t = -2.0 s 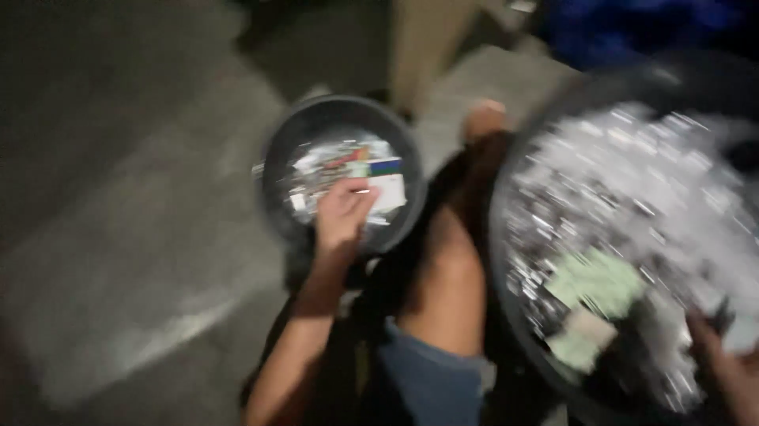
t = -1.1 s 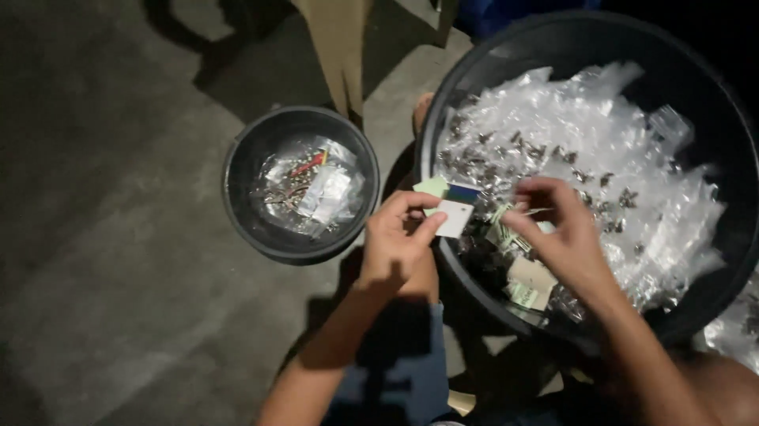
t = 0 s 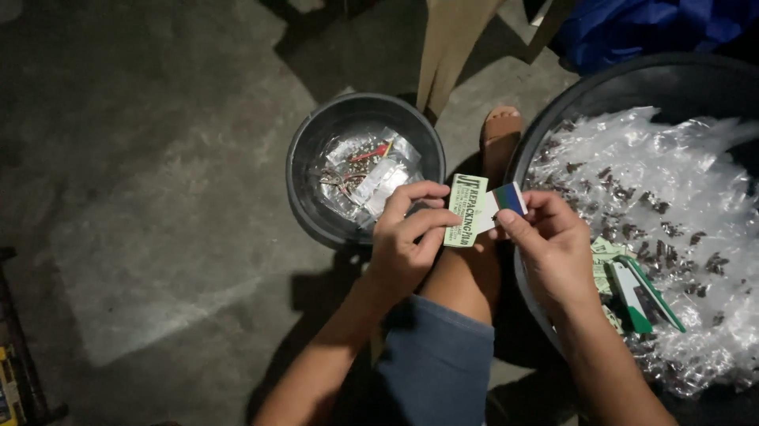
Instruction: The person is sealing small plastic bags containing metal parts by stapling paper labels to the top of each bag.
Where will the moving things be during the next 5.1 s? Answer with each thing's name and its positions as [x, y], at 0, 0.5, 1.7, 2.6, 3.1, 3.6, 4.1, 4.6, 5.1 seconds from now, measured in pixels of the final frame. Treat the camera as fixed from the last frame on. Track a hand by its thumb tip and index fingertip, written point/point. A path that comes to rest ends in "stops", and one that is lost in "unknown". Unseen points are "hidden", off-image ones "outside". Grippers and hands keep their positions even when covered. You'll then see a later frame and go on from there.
green and white stapler: [640, 295] [640, 295] [640, 295] [646, 295] outside outside outside outside outside
green paper label: [465, 211] [480, 239] [342, 186] [355, 212] [348, 207] stops
white card with blue stripe: [500, 205] [500, 221] hidden hidden hidden hidden hidden hidden hidden
green paper label: hidden hidden hidden hidden hidden [596, 264] [664, 250] outside outside
left hand: [441, 216]/[457, 223] [459, 248]/[472, 248] [342, 199]/[339, 192] [341, 210]/[333, 205] [407, 204]/[406, 191] [575, 278]/[588, 245] [659, 255]/[656, 237] outside outside
right hand: [500, 211]/[511, 200] [503, 224]/[497, 205] [622, 283]/[642, 262] [637, 320]/[674, 304] outside outside outside outside outside

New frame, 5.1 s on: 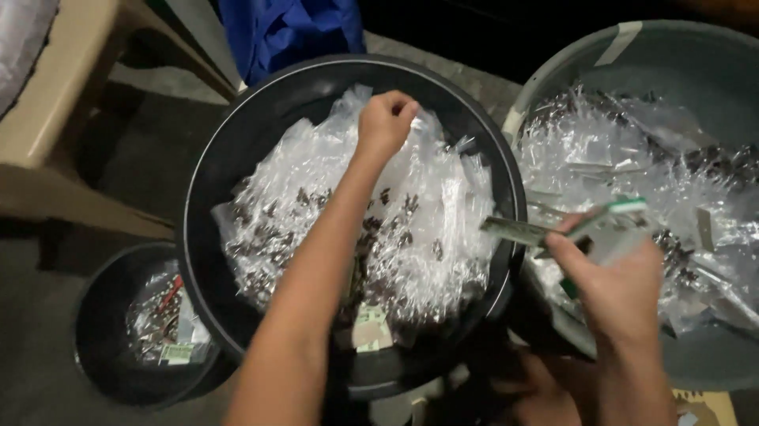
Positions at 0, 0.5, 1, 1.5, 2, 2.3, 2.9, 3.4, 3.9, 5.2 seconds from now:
green and white stapler: [607, 231] [617, 230] [537, 265] [469, 283] [469, 277] [468, 283] [475, 308] [492, 293] [455, 250] [466, 248]
green paper label: [514, 231] [530, 221] [482, 224] [416, 271] [404, 273] [393, 251] [404, 311] [381, 304] [405, 306] [393, 247]
small clear bag of metal parts: [403, 128] [443, 108] [423, 194] [409, 314] [389, 295] [384, 333] [389, 351] [388, 343] [411, 354] [398, 286]
left hand: [419, 108]/[418, 117] [436, 133]/[420, 134] [421, 196]/[410, 179] [413, 283]/[406, 269] [365, 294]/[363, 245] [365, 397]/[355, 332] [377, 340]/[384, 342] [382, 314]/[370, 297] [418, 320]/[409, 307] [273, 147]/[262, 148]
right hand: [548, 242]/[558, 234] [563, 227]/[582, 221] [488, 245]/[512, 236] [429, 276]/[446, 254] [412, 278]/[438, 265] [407, 270]/[438, 263] [416, 306]/[449, 282] [459, 260]/[469, 260] [448, 221]/[451, 246] [416, 253]/[432, 243]

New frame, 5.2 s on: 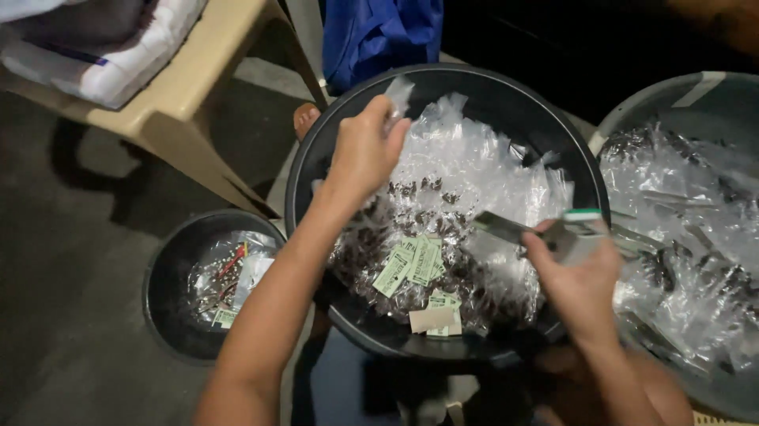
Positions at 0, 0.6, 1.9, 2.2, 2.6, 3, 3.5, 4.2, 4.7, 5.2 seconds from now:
green and white stapler: [578, 234] [673, 219] [558, 220] [559, 235] [654, 230] [637, 228] outside [673, 242] [692, 258] [708, 274]
green paper label: [500, 227] [546, 212] [507, 263] [503, 257] [537, 234] [567, 212] [705, 217] [580, 218] [555, 220] [590, 237]
small clear bag of metal parts: [500, 263] [545, 278] hidden hidden hidden [532, 243] [634, 210] [556, 256] [557, 291] [561, 315]
small clear bag of metal parts: [391, 112] [533, 253] [504, 305] [504, 300] [514, 248] [536, 238] [634, 210] [556, 256] [557, 291] [561, 315]
small clear bag of metal parts: hidden hidden hidden hidden hidden hidden hidden [582, 168] [609, 226] [574, 296]
left hand: [408, 125]/[396, 125] [522, 289]/[489, 195] [508, 277]/[502, 268] [504, 272]/[506, 264] [468, 229]/[482, 223] [544, 209]/[556, 192] [537, 171]/[519, 165] [572, 154]/[575, 142] [613, 250]/[626, 163] [589, 288]/[621, 270]
right hand: [523, 235]/[542, 227] [591, 231]/[625, 206] [552, 191]/[546, 225] [558, 208]/[543, 230] [684, 197]/[633, 205] [588, 228]/[610, 215] [723, 235]/outside [604, 235]/[625, 227] [613, 248]/[644, 242] [617, 264]/[653, 251]

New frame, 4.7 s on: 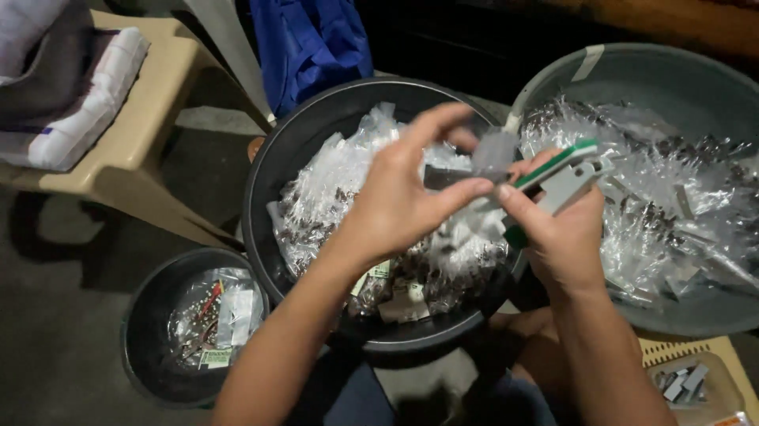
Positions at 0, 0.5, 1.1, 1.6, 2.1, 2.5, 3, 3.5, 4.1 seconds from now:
green and white stapler: [555, 183] [566, 192] [529, 155] [507, 162] [496, 169] [494, 193] [531, 219] [504, 227] [512, 237]
green paper label: [453, 179] [474, 184] [468, 211] [466, 210] [458, 219] [455, 221] [465, 210] [462, 207] [467, 239]
small clear bag of metal parts: [468, 237] [469, 253] [478, 262] [470, 263] [469, 264] [467, 270] [456, 257] [457, 273] [452, 279]
small clear bag of metal parts: [468, 237] [469, 253] [478, 262] [470, 263] [469, 264] [467, 270] [456, 257] [457, 273] [452, 279]
small clear bag of metal parts: [486, 172] [475, 235] [478, 259] [470, 259] [469, 261] [467, 266] [459, 254] [457, 269] [452, 279]
left hand: [487, 187]/[476, 117] [481, 223]/[494, 201] [486, 216]/[478, 202] [483, 227]/[463, 209] [468, 232]/[450, 224] [466, 235]/[450, 225] [445, 219]/[424, 211] [448, 237]/[447, 219] [479, 259]/[467, 162]
right hand: [500, 190]/[521, 180] [504, 202]/[526, 185] [510, 129]/[512, 152] [492, 138]/[495, 164] [479, 153]/[484, 174] [489, 164]/[484, 182] [487, 216]/[507, 217] [476, 234]/[496, 222] [477, 241]/[491, 227]

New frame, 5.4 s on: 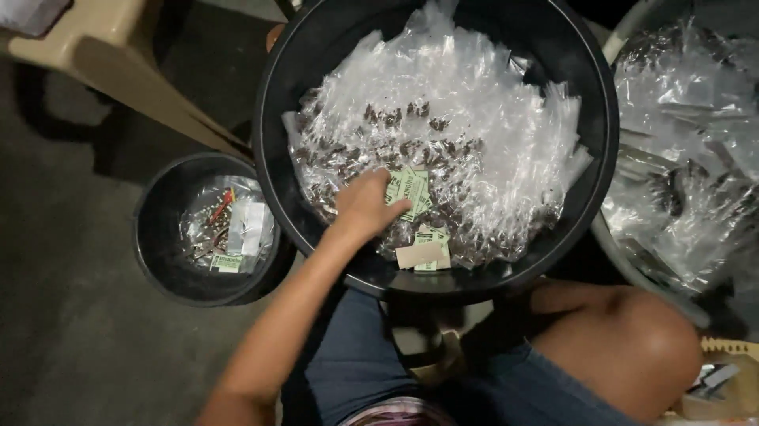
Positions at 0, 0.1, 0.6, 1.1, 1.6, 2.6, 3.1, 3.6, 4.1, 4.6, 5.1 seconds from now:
green and white stapler: hidden hidden [737, 199] [719, 189] [625, 205] [662, 217] [596, 158] outside outside [637, 188] [744, 205]
green paper label: [403, 189] [412, 189] [453, 141] [647, 152] [551, 198] [558, 211] [533, 217] [637, 143] [715, 145] [558, 177] [572, 193]
small clear bag of metal parts: hidden hidden hidden hidden [499, 161] [503, 289] [525, 268] [565, 196] [640, 180] [538, 223] [549, 249]
small clear bag of metal parts: hidden hidden hidden hidden hidden hidden hidden hidden hidden [585, 103] [589, 188]
left hand: [412, 205]/[391, 184] [419, 205]/[398, 185] [481, 157]/[470, 137] [501, 182]/[487, 178] [504, 160]/[493, 156] [537, 229]/[553, 211] [543, 229]/[536, 210] [608, 151]/[598, 132] [513, 145]/[507, 161] [537, 153]/[537, 146] [589, 207]/[602, 183]

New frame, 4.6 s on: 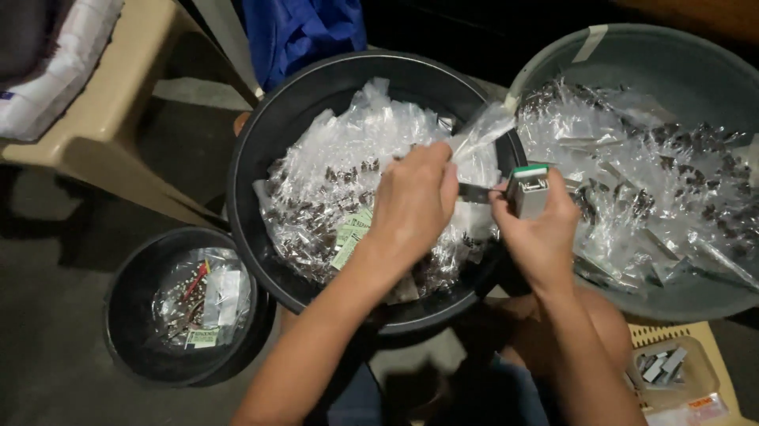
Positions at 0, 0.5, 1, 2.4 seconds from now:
green and white stapler: [529, 192] [575, 184] [565, 195] [681, 202]
green paper label: [474, 193] [470, 193] [483, 195] [626, 157]
small clear bag of metal parts: [468, 231] [469, 240] [461, 270] [575, 180]
small clear bag of metal parts: [474, 136] [480, 189] [458, 264] [578, 179]
left hand: [451, 175]/[451, 170] [479, 200]/[480, 181] [462, 212]/[462, 200] [481, 169]/[470, 169]
right hand: [497, 193]/[515, 183] [511, 190]/[533, 179] [519, 188]/[542, 178] [649, 179]/[695, 184]

